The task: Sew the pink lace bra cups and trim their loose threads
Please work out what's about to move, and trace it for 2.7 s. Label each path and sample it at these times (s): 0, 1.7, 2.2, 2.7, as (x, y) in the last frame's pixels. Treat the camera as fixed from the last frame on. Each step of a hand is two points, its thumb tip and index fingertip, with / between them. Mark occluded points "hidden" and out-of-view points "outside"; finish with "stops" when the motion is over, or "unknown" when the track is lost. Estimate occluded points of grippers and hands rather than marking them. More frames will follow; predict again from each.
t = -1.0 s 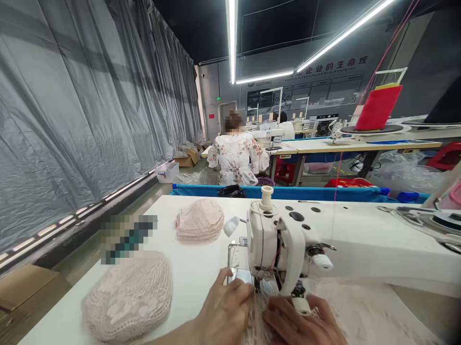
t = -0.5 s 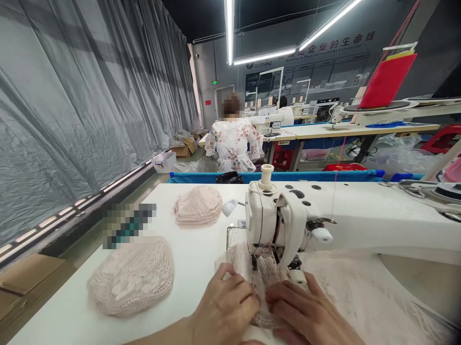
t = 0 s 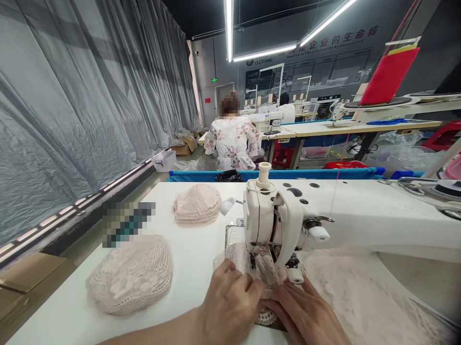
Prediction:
pink lace bra cup: (262, 278) (254, 285) (254, 279) (249, 258)
left hand: (253, 290)/(257, 295) (254, 295)/(256, 297) (256, 295)/(258, 309) (262, 284)/(255, 276)

